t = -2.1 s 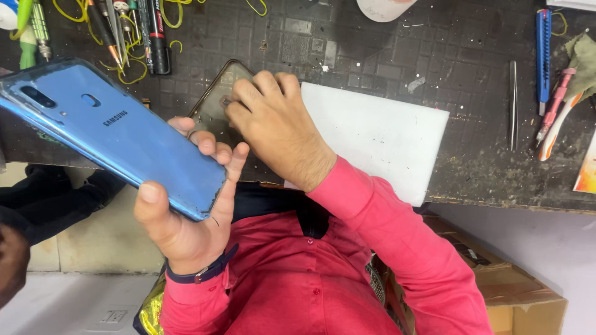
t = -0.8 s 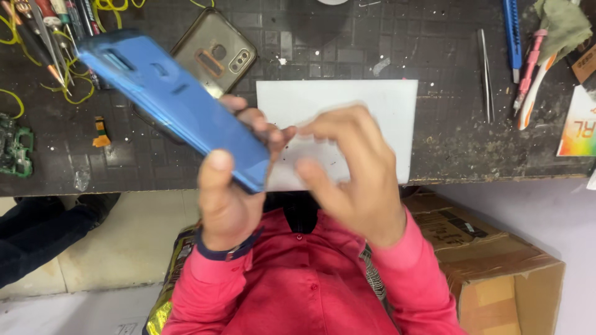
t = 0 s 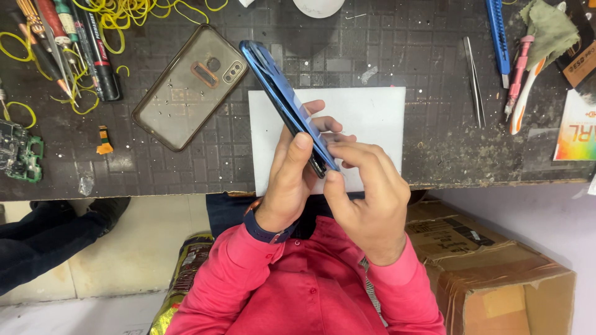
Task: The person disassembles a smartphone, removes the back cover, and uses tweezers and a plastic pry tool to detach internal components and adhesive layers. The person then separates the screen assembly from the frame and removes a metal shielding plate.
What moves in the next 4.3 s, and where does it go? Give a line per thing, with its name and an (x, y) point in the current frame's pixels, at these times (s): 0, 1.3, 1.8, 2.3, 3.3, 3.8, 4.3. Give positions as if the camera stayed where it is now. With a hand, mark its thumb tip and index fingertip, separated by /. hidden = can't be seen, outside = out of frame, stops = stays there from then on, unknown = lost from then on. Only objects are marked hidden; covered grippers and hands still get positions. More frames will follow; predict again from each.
blue phone back cover: (293, 107) (336, 86) (346, 91) (355, 106) (377, 104) (372, 98) (376, 92)
smartphone body with screen and circuit board: (287, 115) (330, 117) (335, 123) (340, 128) (334, 127) (299, 106) (294, 104)
left hand: (300, 135)/(319, 103) (360, 161)/(335, 106) (352, 168)/(308, 83) (355, 172)/(323, 86) (348, 170)/(316, 90) (332, 155)/(301, 79) (329, 152)/(297, 79)
right hand: (331, 168)/(337, 147) (365, 131)/(376, 92) (369, 135)/(372, 111) (379, 143)/(384, 130) (406, 122)/(426, 95) (397, 100)/(417, 74) (406, 91)/(428, 74)

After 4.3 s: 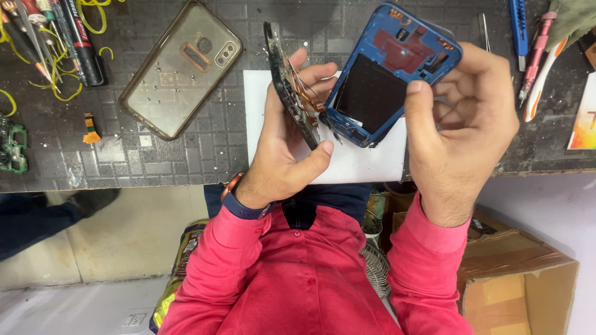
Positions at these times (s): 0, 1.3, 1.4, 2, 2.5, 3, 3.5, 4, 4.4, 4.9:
blue phone back cover: (386, 78) (371, 57) (345, 56) (194, 65) (188, 62) (191, 73) stops
smartphone body with screen and circuit board: (293, 91) (228, 127) (207, 139) (126, 176) (132, 164) (154, 150) (268, 128) (325, 123) (337, 104) (334, 113)
left hand: (331, 143)/(297, 64) (265, 153)/(264, 90) (243, 167)/(248, 100) (178, 213)/(190, 129) (183, 195)/(193, 117) (199, 178)/(208, 101) (277, 143)/(298, 99) (319, 110)/(345, 107) (323, 83)/(357, 79) (297, 74)/(360, 84)
right hand: (417, 77)/(442, 58) (424, 45)/(438, 25) (393, 48)/(410, 22) (222, 68)/(245, 22) (218, 77)/(244, 18) (252, 71)/(258, 13) (361, 120)/(365, 104) (407, 104)/(397, 105) (400, 111)/(392, 110) (387, 113)/(386, 108)

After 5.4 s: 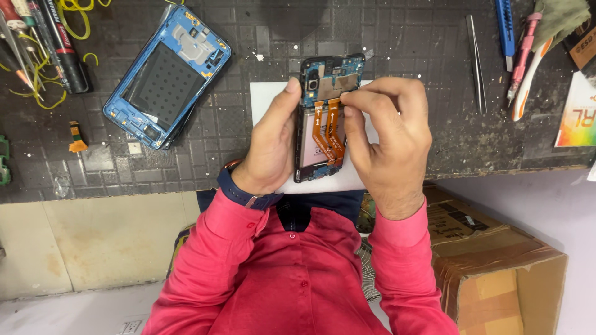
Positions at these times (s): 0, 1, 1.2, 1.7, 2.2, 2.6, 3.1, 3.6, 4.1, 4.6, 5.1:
blue utility knife: (505, 25) (505, 25) (505, 25) (505, 25) (505, 25) (505, 25) (505, 25) (505, 25) (505, 25) (501, 43) (480, 95)
left hand: (289, 80)/(340, 82) (294, 82)/(345, 85) (293, 80)/(347, 88) (293, 85)/(347, 81) (300, 91)/(346, 85) (301, 89)/(349, 86) (284, 75)/(348, 78) (337, 114)/(354, 86) (344, 111)/(356, 88) (335, 106)/(352, 86) (326, 105)/(346, 86)
right hand: (353, 105)/(353, 101) (348, 101)/(352, 92) (352, 98)/(349, 90) (353, 136)/(375, 126) (343, 158)/(353, 153) (335, 160)/(353, 141) (341, 147)/(353, 144) (362, 122)/(377, 120) (383, 113)/(387, 112) (506, 60)/(520, 47) (533, 84)/(550, 61)

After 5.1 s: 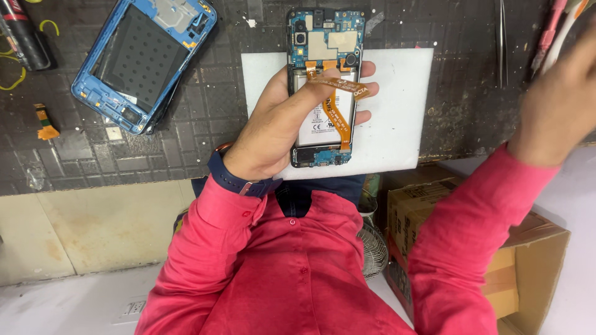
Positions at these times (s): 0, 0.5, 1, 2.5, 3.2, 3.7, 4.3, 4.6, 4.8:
smartphone body with screen and circuit board: (323, 88) (324, 91) (309, 86) (305, 84) (310, 88) stops
blue utility knife: (512, 68) (469, 192) (343, 206) (326, 195) (433, 143) (420, 140) (422, 111) (426, 139) (412, 188)
left hand: (327, 84)/(350, 60) (327, 80)/(350, 60) (319, 80)/(335, 54) (321, 75)/(332, 55) (318, 74)/(336, 54) (319, 77)/(335, 53) (318, 78)/(334, 57) (317, 75)/(334, 54) (318, 74)/(337, 51)
right hand: (566, 55)/(590, 27) (385, 166)/(417, 163) (325, 165)/(347, 177) (325, 153)/(335, 171) (364, 138)/(393, 138) (352, 137)/(378, 129) (354, 133)/(379, 121) (355, 140)/(383, 132) (348, 154)/(376, 157)

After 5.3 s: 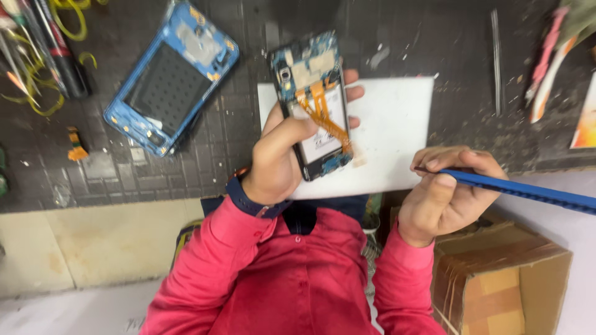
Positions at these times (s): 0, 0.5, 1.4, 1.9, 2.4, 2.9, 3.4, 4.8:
smartphone body with screen and circuit board: (313, 105) (296, 180) (368, 191) (436, 138) (434, 134) (439, 133) (438, 141) (437, 145)
blue utility knife: (517, 189) (456, 201) (477, 173) (540, 178) outside outside outside outside
left hand: (305, 119)/(333, 67) (266, 186)/(294, 123) (409, 214)/(355, 170) (470, 157)/(424, 104) (463, 141)/(432, 89) (467, 141)/(438, 88) (463, 141)/(437, 95) (469, 154)/(435, 103)
right hand: (443, 173)/(467, 159) (397, 200)/(406, 188) (406, 171)/(433, 159) (458, 140)/(490, 141) (533, 182)/(579, 180) (531, 172)/(588, 188) (534, 175)/(593, 193) (541, 167)/outside

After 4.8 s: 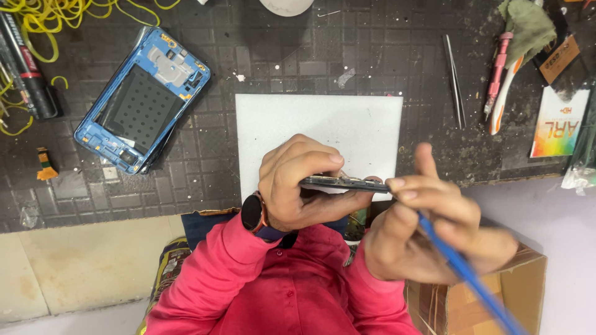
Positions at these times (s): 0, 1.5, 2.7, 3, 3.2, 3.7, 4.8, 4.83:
smartphone body with screen and circuit board: (345, 184) (339, 189) (349, 225) (360, 219) (364, 219) (360, 216) (348, 212) (349, 213)
blue utility knife: (466, 272) (475, 226) (447, 251) (453, 263) (456, 259) (464, 242) stops
left hand: (376, 189)/(332, 155) (368, 190)/(327, 162) (372, 234)/(336, 200) (384, 233)/(346, 214) (385, 227)/(359, 212) (383, 217)/(361, 200) (364, 225)/(345, 220) (365, 225)/(346, 221)
right hand: (408, 201)/(457, 214) (378, 193)/(415, 199) (367, 215)/(398, 221) (373, 227)/(404, 223) (373, 223)/(403, 221) (367, 226)/(401, 217) (363, 229)/(390, 224) (364, 230)/(391, 225)

